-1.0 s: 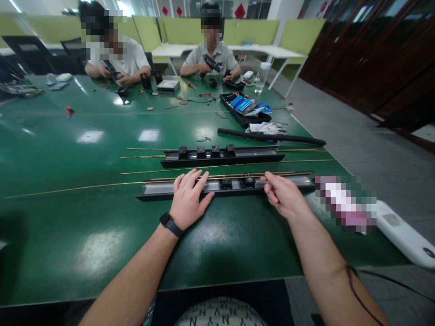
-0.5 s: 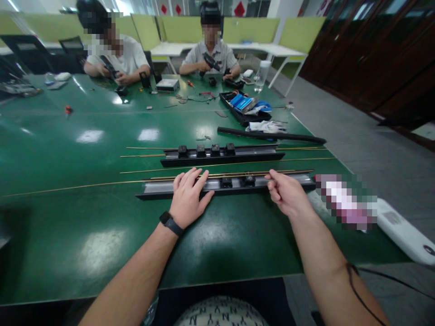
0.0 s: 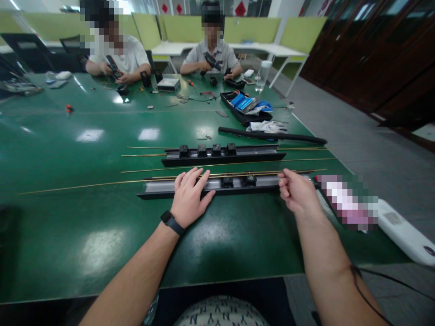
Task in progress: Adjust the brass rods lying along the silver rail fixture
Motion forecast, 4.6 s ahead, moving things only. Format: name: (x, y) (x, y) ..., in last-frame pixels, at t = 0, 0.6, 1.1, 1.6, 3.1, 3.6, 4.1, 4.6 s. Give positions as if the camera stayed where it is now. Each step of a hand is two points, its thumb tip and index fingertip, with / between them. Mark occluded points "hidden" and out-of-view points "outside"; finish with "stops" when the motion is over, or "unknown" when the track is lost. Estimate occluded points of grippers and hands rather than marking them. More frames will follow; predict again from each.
long thin brass rod: (170, 178) (177, 178) (174, 179) hidden (154, 180) (155, 179) (152, 180) (155, 180)

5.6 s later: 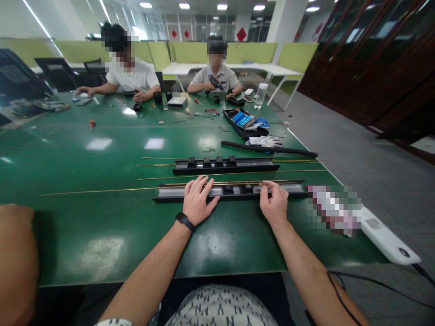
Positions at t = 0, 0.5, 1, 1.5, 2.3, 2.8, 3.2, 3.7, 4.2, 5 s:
long thin brass rod: (171, 187) (167, 187) (164, 188) (163, 188) (165, 188) (166, 187) (169, 187) (171, 186) (173, 186) (180, 186)
right hand: (264, 187)/(263, 183) (259, 189)/(260, 183) (257, 189)/(258, 183) (255, 190)/(257, 183) (263, 187)/(263, 182) stops

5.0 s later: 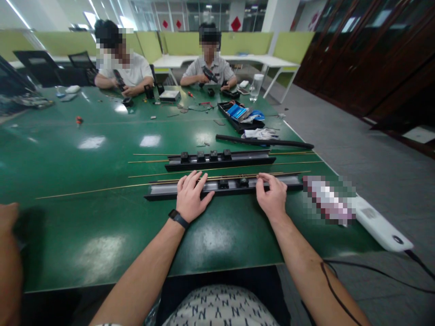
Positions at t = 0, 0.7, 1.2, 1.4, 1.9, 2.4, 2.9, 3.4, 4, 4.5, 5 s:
long thin brass rod: (173, 182) (177, 182) (178, 182) (183, 181) (184, 181) (187, 181) (190, 181) (193, 181) stops

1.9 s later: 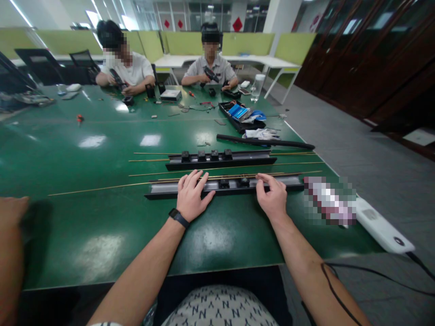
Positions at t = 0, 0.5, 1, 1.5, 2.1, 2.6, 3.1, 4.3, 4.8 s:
long thin brass rod: (185, 180) (188, 180) (191, 180) (193, 180) stops

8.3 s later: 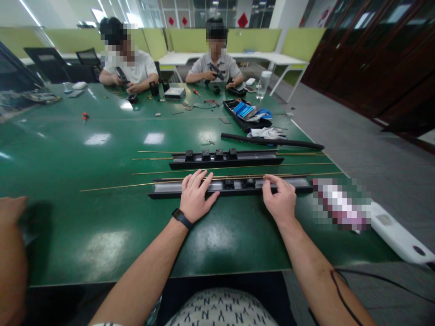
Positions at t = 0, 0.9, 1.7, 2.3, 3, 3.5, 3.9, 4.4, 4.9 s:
long thin brass rod: (210, 178) (213, 179) (217, 178) (218, 179) (219, 179) (220, 178) stops

